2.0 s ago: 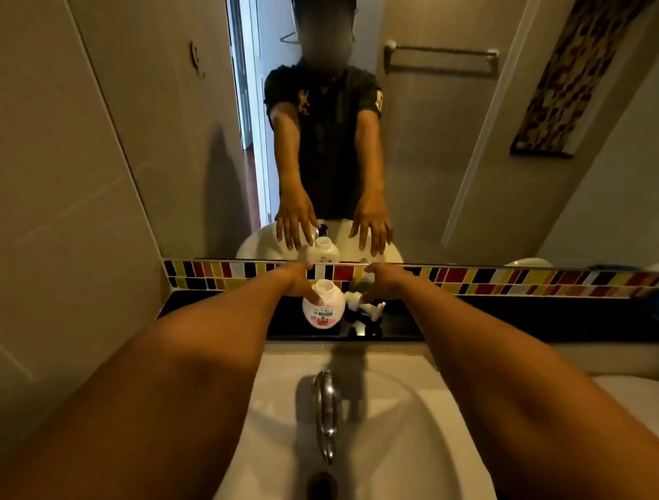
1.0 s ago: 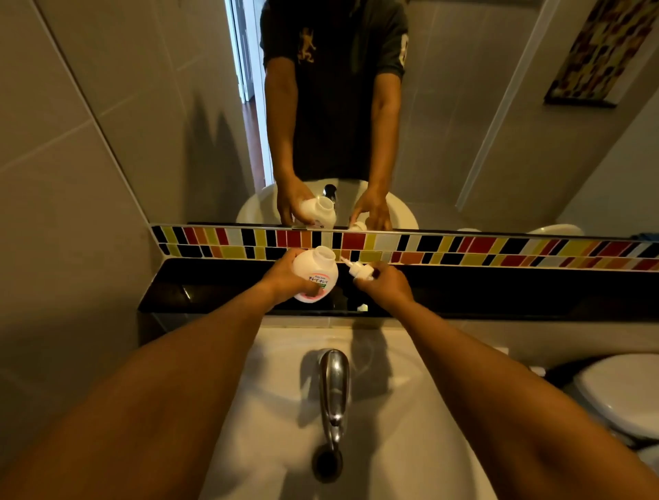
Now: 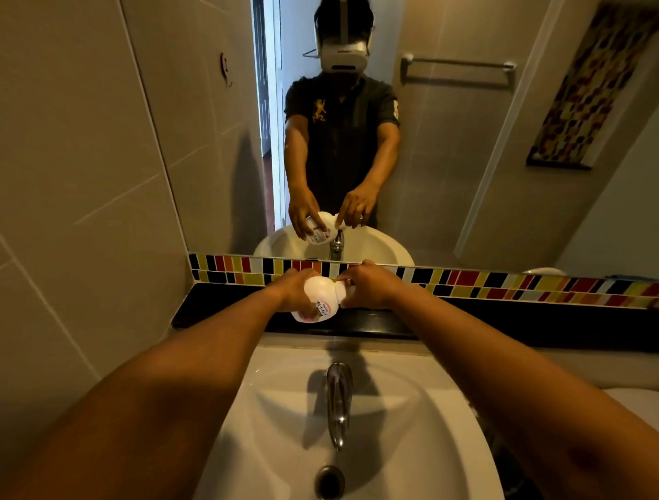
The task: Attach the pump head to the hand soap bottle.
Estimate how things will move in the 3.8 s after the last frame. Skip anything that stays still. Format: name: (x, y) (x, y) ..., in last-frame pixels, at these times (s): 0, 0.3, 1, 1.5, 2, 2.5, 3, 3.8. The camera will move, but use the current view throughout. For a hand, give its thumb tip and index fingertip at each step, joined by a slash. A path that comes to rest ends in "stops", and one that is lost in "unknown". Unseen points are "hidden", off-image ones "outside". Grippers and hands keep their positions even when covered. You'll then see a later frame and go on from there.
white soap bottle with pink label: (318, 299) (320, 302) (327, 302) (330, 299) (333, 291) (334, 286) (333, 284) (333, 280)
white pump head: (345, 291) (349, 288) (359, 268) (362, 260) (365, 254) (363, 246) stops
left hand: (316, 318)/(318, 280) (319, 320)/(320, 284) (328, 312)/(327, 289) (331, 305)/(330, 287) (335, 297)/(332, 281) (337, 291)/(335, 274) (336, 293)/(334, 272) (335, 290)/(333, 267)
right hand: (339, 308)/(336, 286) (342, 301)/(339, 271) (349, 279)/(356, 263) (347, 269)/(363, 241) (353, 263)/(351, 263) (349, 257)/(348, 256) (351, 260)/(350, 264) (348, 252)/(347, 264)

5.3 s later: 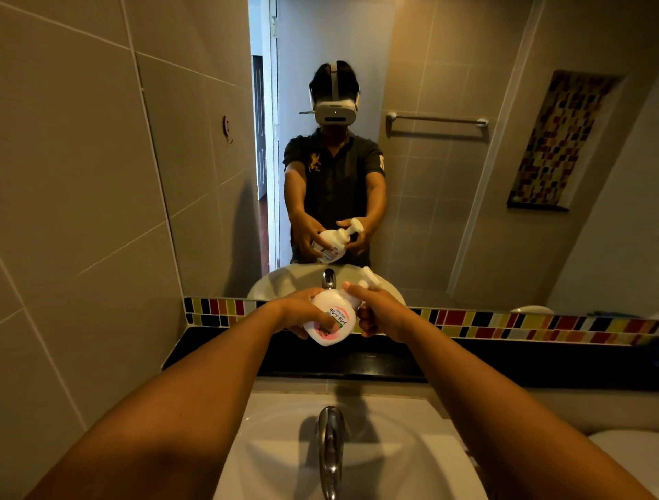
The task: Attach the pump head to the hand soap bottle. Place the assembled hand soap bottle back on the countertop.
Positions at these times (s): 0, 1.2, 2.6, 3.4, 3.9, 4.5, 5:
white soap bottle with pink label: (332, 316) (352, 323) (340, 335) stops
white pump head: (364, 283) (379, 280) (343, 306) stops
left hand: (335, 327)/(333, 302) (360, 330)/(347, 300) (336, 344)/(332, 320) stops
right hand: (344, 286)/(345, 300) (352, 288)/(357, 297) (344, 348)/(346, 325) (344, 304)/(344, 286) (335, 304)/(352, 290) (336, 303)/(349, 292) (333, 306)/(347, 292)

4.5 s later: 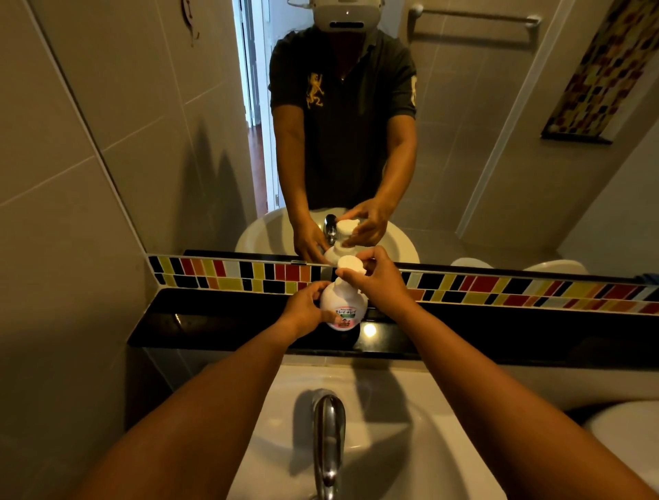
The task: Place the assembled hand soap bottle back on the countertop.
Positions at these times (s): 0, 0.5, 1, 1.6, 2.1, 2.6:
left hand: (340, 319)/(332, 287) (340, 318)/(331, 285) (340, 319)/(332, 288) (340, 319)/(332, 286) (329, 319)/(322, 298) (331, 314)/(323, 294)
right hand: (339, 272)/(356, 255) (336, 275)/(353, 255) (353, 276)/(350, 254) (351, 279)/(353, 254) (363, 321)/(365, 297) (359, 312)/(361, 294)

